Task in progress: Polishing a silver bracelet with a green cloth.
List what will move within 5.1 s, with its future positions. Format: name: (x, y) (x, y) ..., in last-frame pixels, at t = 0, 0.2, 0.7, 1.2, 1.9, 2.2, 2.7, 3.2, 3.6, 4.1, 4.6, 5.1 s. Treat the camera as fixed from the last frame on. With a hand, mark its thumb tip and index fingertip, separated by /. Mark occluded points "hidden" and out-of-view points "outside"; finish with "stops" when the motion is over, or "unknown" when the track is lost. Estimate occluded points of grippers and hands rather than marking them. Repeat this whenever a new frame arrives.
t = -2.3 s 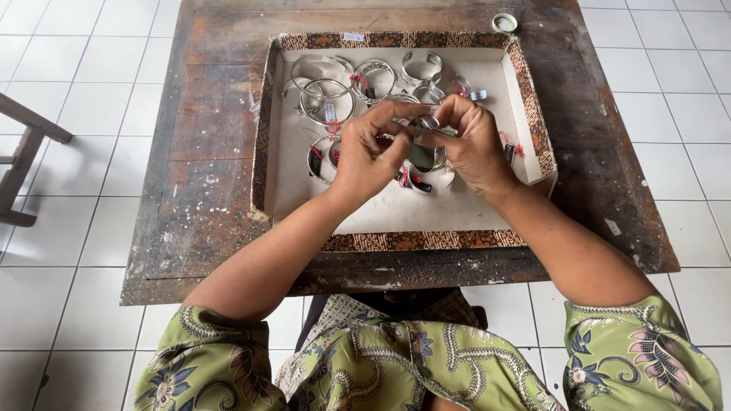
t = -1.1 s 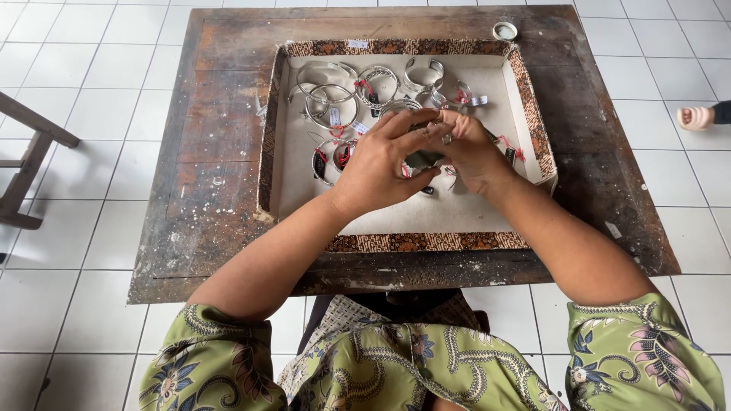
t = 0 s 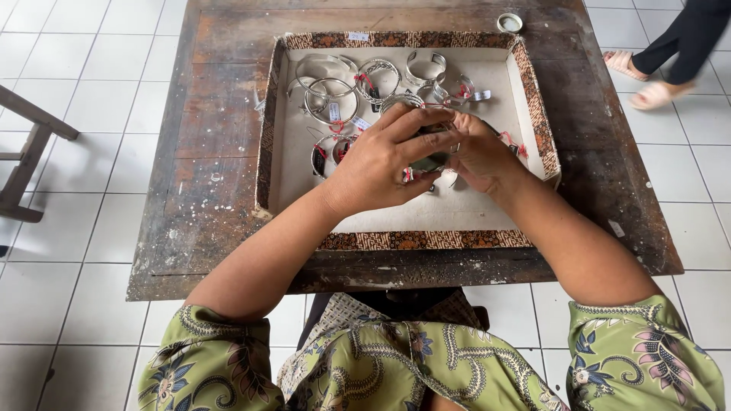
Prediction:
silver cuff bracelet with dark stone: (442, 148) (440, 142) (434, 138) (444, 140) (453, 133) (456, 152) (443, 141) (441, 145) (441, 138) (485, 51) (421, 70) (412, 99)
green polishing cloth: (427, 160) (424, 156) (453, 139) (428, 156) (441, 160) (434, 157) (423, 150) (454, 136) (453, 122) (451, 72) (446, 66) (427, 93)
left hand: (441, 169)/(461, 136) (446, 173)/(455, 124) (439, 138)/(435, 116) (448, 168)/(451, 118) (439, 148)/(464, 128) (442, 165)/(463, 161) (449, 172)/(449, 119) (446, 147)/(442, 116) (447, 146)/(450, 101) (477, 91)/(498, 6) (422, 68)/(431, 24) (413, 106)/(409, 56)
right hand: (415, 136)/(413, 128) (407, 135)/(422, 127) (438, 125)/(448, 128) (414, 136)/(427, 124) (447, 152)/(435, 140) (416, 158)/(415, 143) (430, 141)/(433, 129) (446, 122)/(456, 134) (450, 108)/(468, 113) (464, 31)/(489, 15) (437, 30)/(466, 40) (428, 92)/(425, 91)

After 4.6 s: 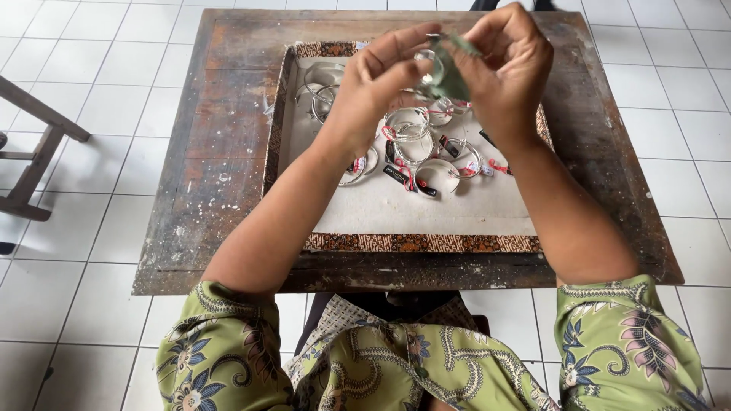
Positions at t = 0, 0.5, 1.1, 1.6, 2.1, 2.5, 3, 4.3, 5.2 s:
silver cuff bracelet with dark stone: (427, 71) (418, 101) (418, 98) (426, 99) (427, 99) (422, 101) (436, 97) (433, 102) (429, 99)
green polishing cloth: (451, 69) (432, 95) (401, 102) (408, 117) (415, 99) (431, 138) (455, 106) (443, 89) (445, 84)
left hand: (428, 68)/(437, 28) (418, 108)/(415, 60) (425, 124)/(416, 67) (429, 131)/(433, 73) (426, 120)/(427, 79) (429, 128)/(421, 73) (406, 107)/(420, 79) (424, 121)/(428, 107) (415, 116)/(421, 100)
right hand: (443, 34)/(470, 43) (433, 94)/(431, 93) (420, 121)/(405, 105) (411, 134)/(406, 116) (410, 138)/(413, 116) (408, 140)/(408, 117) (456, 118)/(460, 101) (434, 114)/(446, 64) (463, 101)/(441, 59)

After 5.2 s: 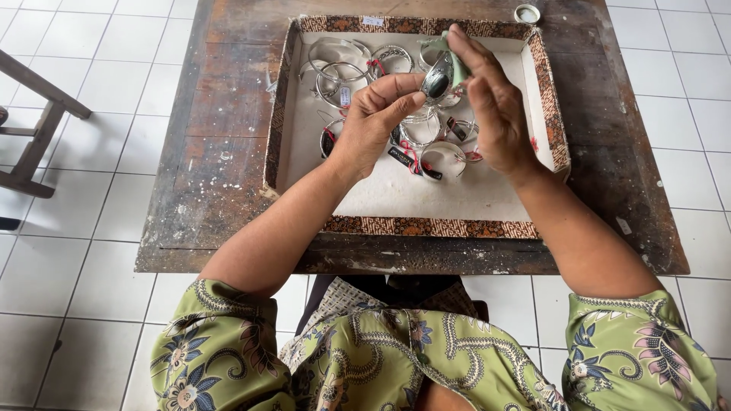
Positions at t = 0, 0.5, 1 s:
right hand: (474, 80)/(451, 34) (462, 84)/(459, 35) (443, 99)/(446, 59)

